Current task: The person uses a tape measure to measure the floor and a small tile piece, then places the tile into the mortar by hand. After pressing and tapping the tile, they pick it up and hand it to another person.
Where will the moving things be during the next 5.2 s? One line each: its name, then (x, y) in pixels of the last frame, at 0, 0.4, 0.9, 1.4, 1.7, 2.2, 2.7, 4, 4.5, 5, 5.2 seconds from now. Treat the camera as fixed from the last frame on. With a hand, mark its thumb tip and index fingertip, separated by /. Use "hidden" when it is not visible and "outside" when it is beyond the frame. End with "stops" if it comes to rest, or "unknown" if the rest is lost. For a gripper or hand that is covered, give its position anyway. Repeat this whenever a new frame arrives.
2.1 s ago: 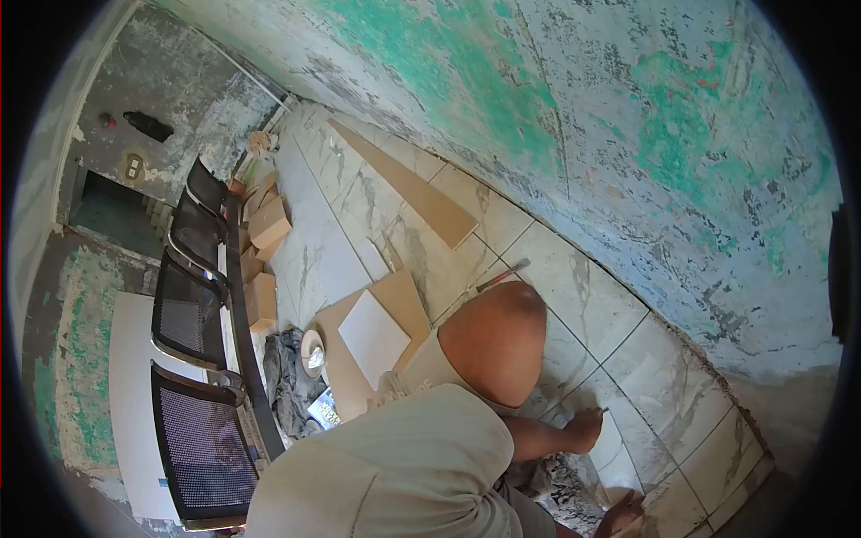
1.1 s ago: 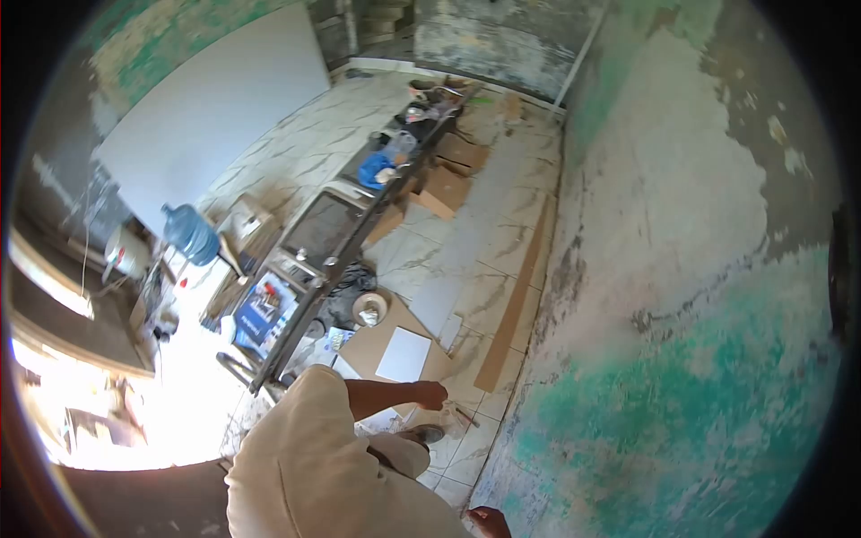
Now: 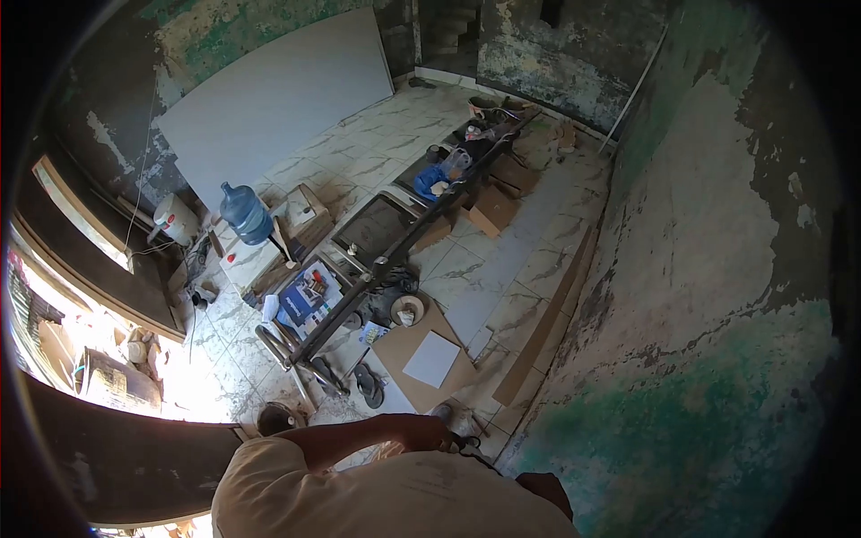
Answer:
left hand: (436, 455)/(443, 452) (411, 426)/(418, 420) (425, 383)/(427, 379) (497, 265)/(494, 266) (537, 211)/(533, 214) (582, 160)/(579, 162) (591, 122)/(588, 125) (550, 83)/(549, 87) (554, 72)/(554, 75) (544, 60)/(546, 63) (549, 63)/(552, 67)
right hand: (506, 484)/(512, 477) (500, 445)/(503, 441) (526, 416)/(526, 415) (585, 262)/(584, 263) (601, 210)/(600, 211) (613, 163)/(614, 164) (609, 122)/(610, 123) (551, 62)/(550, 63) (531, 55)/(528, 55) (519, 51)/(516, 52) (518, 50)/(516, 51)

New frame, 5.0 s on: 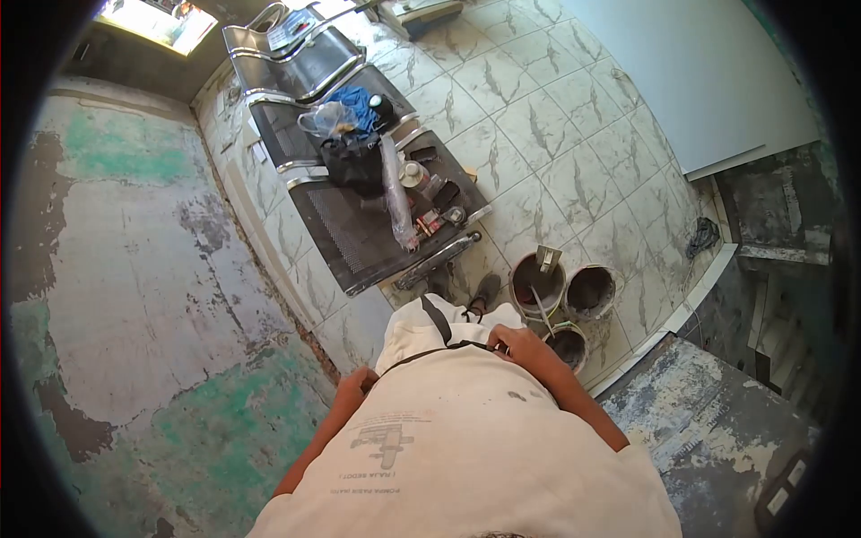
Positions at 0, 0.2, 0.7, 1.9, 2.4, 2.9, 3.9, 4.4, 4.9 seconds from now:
left hand: (382, 384)/(375, 382) (383, 396)/(373, 394) (369, 401)/(377, 394) (412, 325)/(413, 329) (408, 310)/(404, 313) (278, 299)/(273, 300) (294, 312)/(280, 306) (382, 301)/(374, 296) (417, 319)/(413, 304)
right hand: (492, 353)/(497, 341) (486, 347)/(490, 336) (477, 327)/(478, 316) (457, 323)/(457, 326) (461, 315)/(463, 318) (502, 295)/(502, 294) (478, 278)/(481, 280) (448, 299)/(451, 296) (442, 321)/(444, 316)

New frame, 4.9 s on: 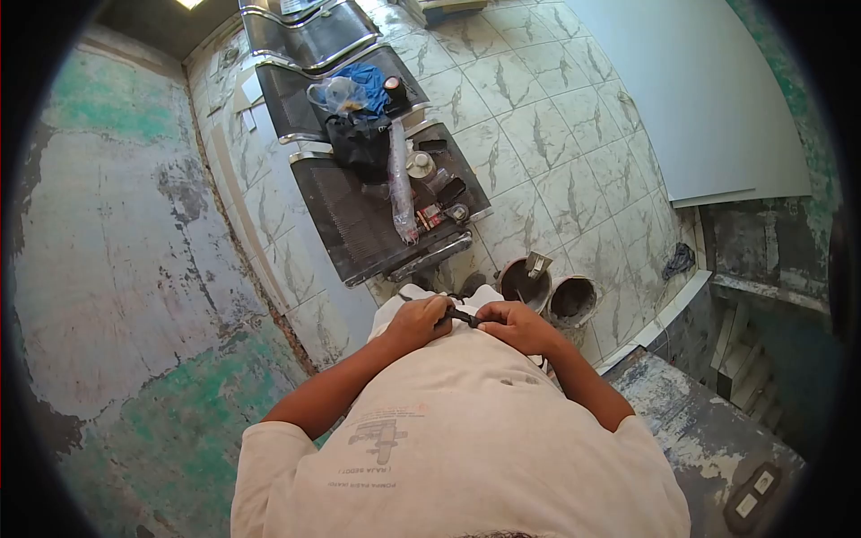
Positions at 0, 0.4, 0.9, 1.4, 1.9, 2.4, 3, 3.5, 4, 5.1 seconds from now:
tape measure with yellow blade: (459, 213) (459, 213) (459, 213) (459, 213) (459, 213) (459, 213) (459, 213) (460, 212) (402, 270) (175, 321)
left hand: (448, 323)/(447, 308) (447, 324)/(440, 316) (452, 323)/(445, 313) (454, 323)/(454, 310) (360, 356)/(345, 340) (351, 394)/(340, 392) (402, 417)/(394, 427) (443, 456)/(442, 467) (408, 458)/(411, 462) (175, 306)/(181, 306)
right hand: (481, 328)/(479, 322) (483, 328)/(481, 324) (480, 326)/(479, 320) (475, 322)/(472, 302) (451, 327)/(449, 306) (431, 325)/(425, 307) (459, 229)/(472, 211) (456, 222)/(469, 203) (396, 289)/(398, 264) (158, 232)/(159, 227)

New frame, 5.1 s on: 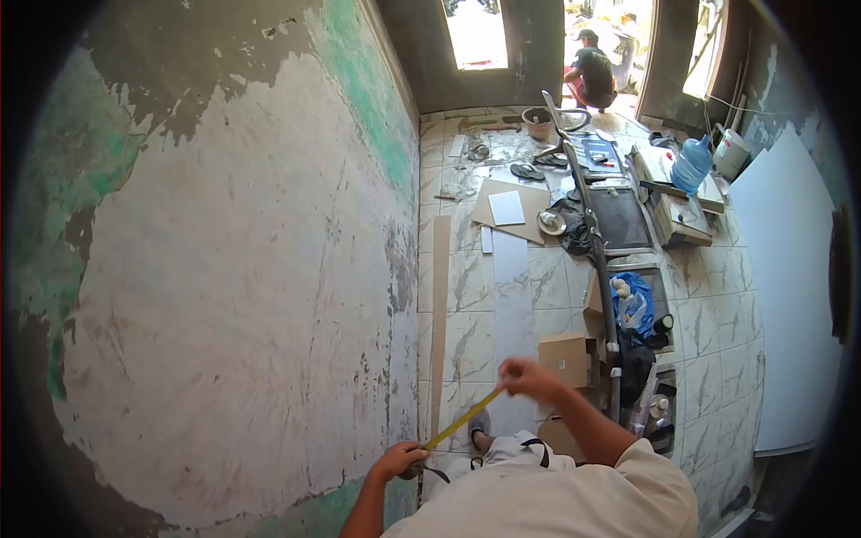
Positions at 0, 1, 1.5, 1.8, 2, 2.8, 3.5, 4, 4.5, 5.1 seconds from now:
tape measure with yellow blade: (410, 467) (405, 195) (395, 155) (408, 127) (415, 109) (429, 123) (424, 153) stops
left hand: (423, 454)/(427, 455) (420, 186)/(422, 194) (400, 149)/(403, 152) (411, 122)/(413, 125) (417, 105)/(419, 107) (428, 122)/(429, 124) (422, 151)/(421, 154) stops
right hand: (499, 386)/(501, 379) (505, 191)/(512, 196) (510, 142)/(513, 148) (468, 90)/(470, 95) (448, 88)/(452, 94) (425, 113)/(427, 116) (419, 137)/(421, 139) (419, 133)/(421, 136) stops

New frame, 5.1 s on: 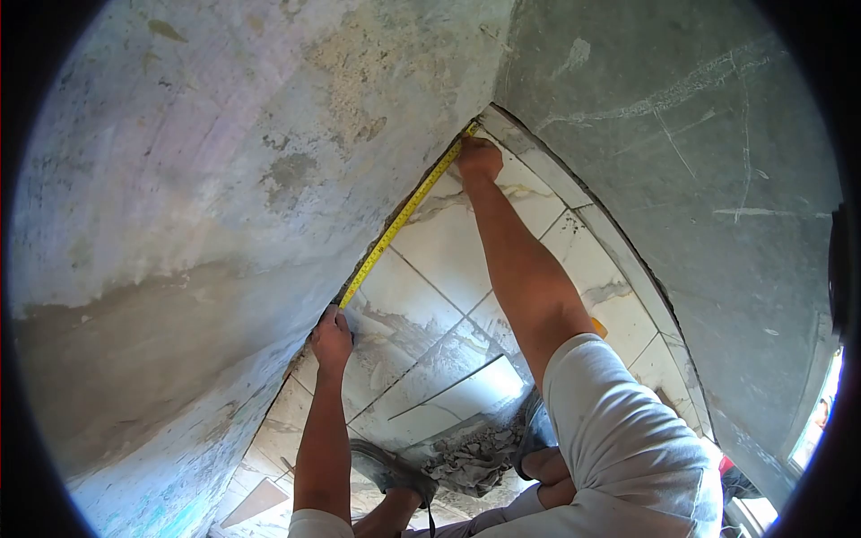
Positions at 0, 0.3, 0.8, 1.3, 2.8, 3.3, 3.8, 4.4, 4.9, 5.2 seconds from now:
tape measure with yellow blade: (340, 332) (339, 331) (352, 362) (342, 369) (343, 323) (342, 323) (343, 322) (342, 326) (330, 454) (327, 479)
left hand: (340, 314)/(336, 309) (339, 313)/(337, 313) (351, 334)/(350, 341) (345, 341)/(347, 350) (340, 307)/(332, 299) (343, 307)/(336, 305) (342, 307)/(336, 306) (341, 307)/(336, 306) (338, 434)/(337, 438) (335, 462)/(334, 468)
right hand: (466, 136)/(467, 144) (472, 138)/(471, 144) (472, 138)/(477, 129) (463, 135)/(456, 124) (462, 166)/(471, 154) (460, 156)/(469, 155) (465, 143)/(469, 157) (456, 157)/(469, 152) (371, 286)/(375, 251) (395, 381)/(384, 358)

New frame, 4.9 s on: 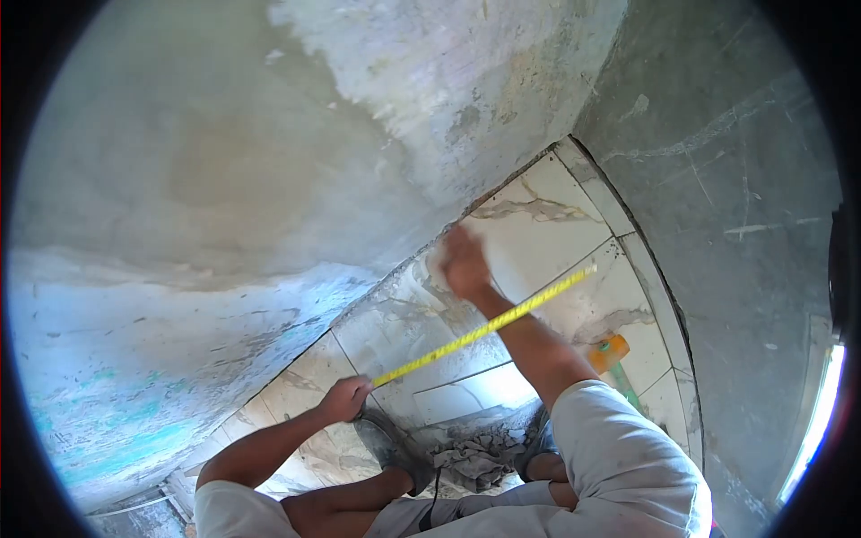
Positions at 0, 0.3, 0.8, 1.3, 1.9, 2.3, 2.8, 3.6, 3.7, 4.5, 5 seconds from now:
tape measure with yellow blade: (354, 406) (338, 434) (384, 350) (394, 309) stops
left hand: (370, 387)/(365, 393) (352, 418)/(348, 425) (398, 324)/(396, 328) (404, 277)/(404, 281) (405, 278)/(405, 278) stops
right hand: (439, 261)/(450, 232) (439, 349)/(435, 325) (488, 368)/(496, 328) (466, 367)/(490, 343) stops

